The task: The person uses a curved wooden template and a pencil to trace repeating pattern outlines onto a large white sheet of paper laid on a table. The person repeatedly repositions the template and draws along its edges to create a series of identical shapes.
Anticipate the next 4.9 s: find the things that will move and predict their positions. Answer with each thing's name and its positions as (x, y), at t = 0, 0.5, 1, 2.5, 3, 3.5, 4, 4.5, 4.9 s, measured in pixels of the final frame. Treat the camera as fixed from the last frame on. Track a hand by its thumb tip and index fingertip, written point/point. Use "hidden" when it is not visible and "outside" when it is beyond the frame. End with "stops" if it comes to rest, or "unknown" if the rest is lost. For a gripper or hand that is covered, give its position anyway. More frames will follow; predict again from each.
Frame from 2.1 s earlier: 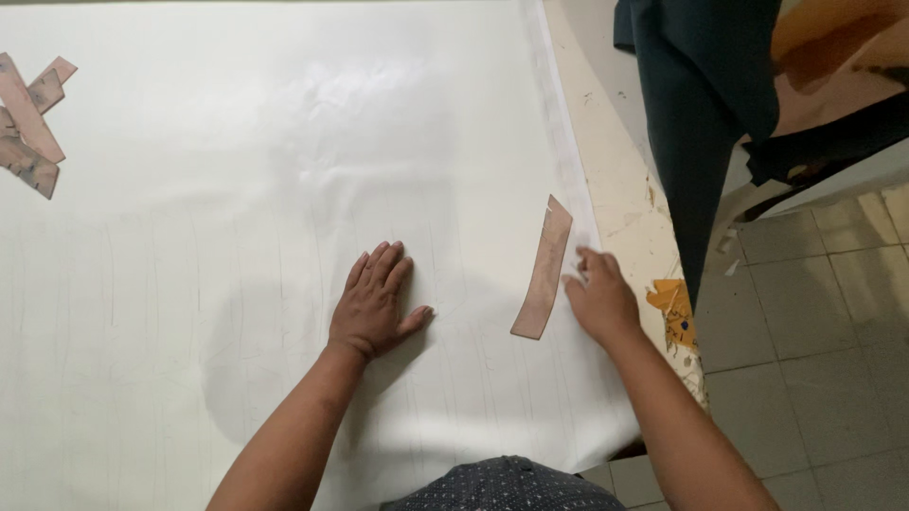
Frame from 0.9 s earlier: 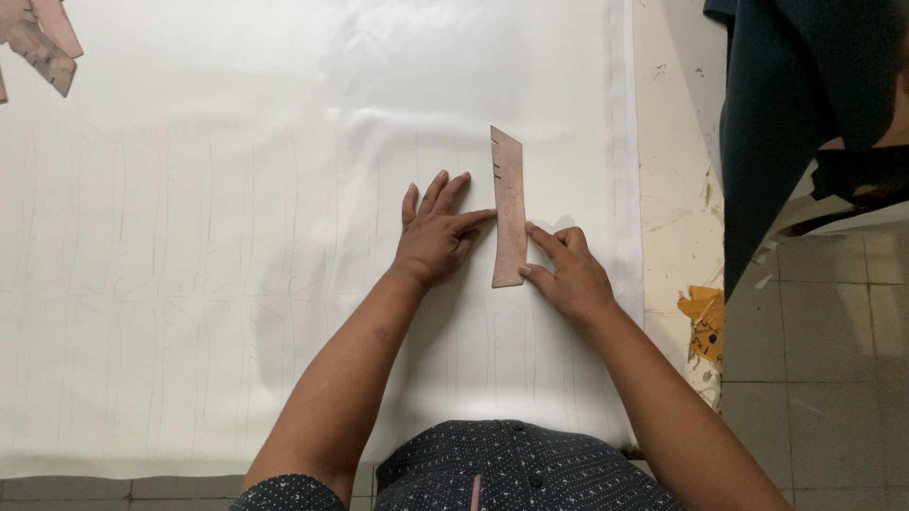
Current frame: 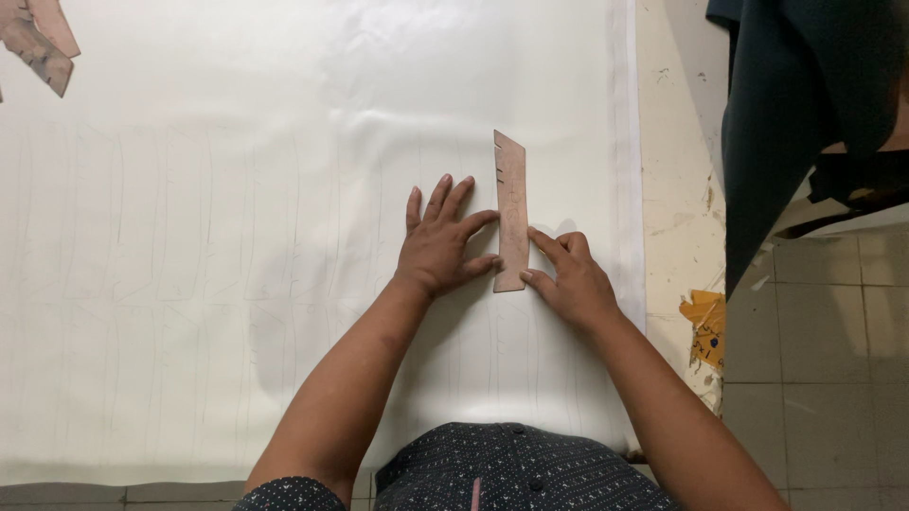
short thin pencil: hidden hidden hidden hidden (547, 256) (511, 255) (507, 264) (528, 172) (529, 162)
left hand: (499, 265)/(496, 219) (503, 272)/(499, 218) (501, 273)/(499, 218) (495, 274)/(506, 237) (497, 270)/(509, 243) (563, 301)/(569, 271) (560, 308)/(569, 278) (558, 255)/(525, 222) (545, 244)/(520, 202)
right hand: (524, 275)/(533, 232) (524, 276)/(533, 233) (530, 273)/(531, 232) (528, 278)/(531, 235) (534, 270)/(537, 238) (501, 264)/(505, 264) (495, 274)/(501, 276) (517, 172)/(515, 174) (516, 166)/(518, 168)

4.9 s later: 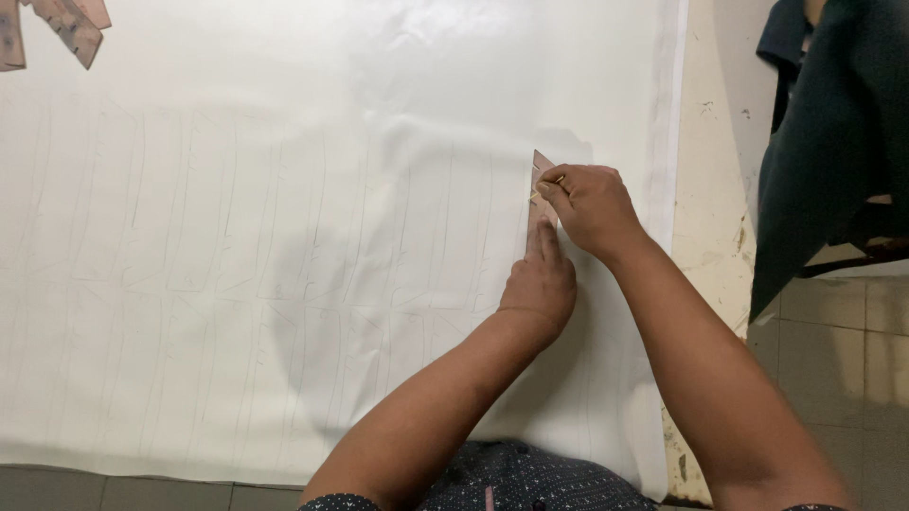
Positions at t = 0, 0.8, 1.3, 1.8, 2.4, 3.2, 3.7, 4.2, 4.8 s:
curved wooden template: (543, 229) (544, 226) (543, 227) (542, 231) (539, 230) (549, 224) (551, 223) (549, 231) (551, 266)
short thin pencil: (557, 180) (563, 152) (560, 139) (583, 170) (563, 321) (570, 280) hidden hidden hidden
left hand: (561, 264)/(540, 218) (555, 274)/(551, 273) (551, 270)/(549, 258) (531, 274)/(545, 249) (507, 279)/(541, 248) (533, 277)/(536, 253) (484, 354)/(486, 331) (385, 318)/(378, 295) (443, 278)/(423, 241)
right hand: (543, 183)/(544, 184) (548, 155)/(550, 159) (546, 140)/(549, 145) (577, 168)/(577, 167) (563, 323)/(559, 319) (561, 288)/(563, 260) (558, 293)/(562, 265) (555, 303)/(558, 275) (555, 333)/(558, 304)

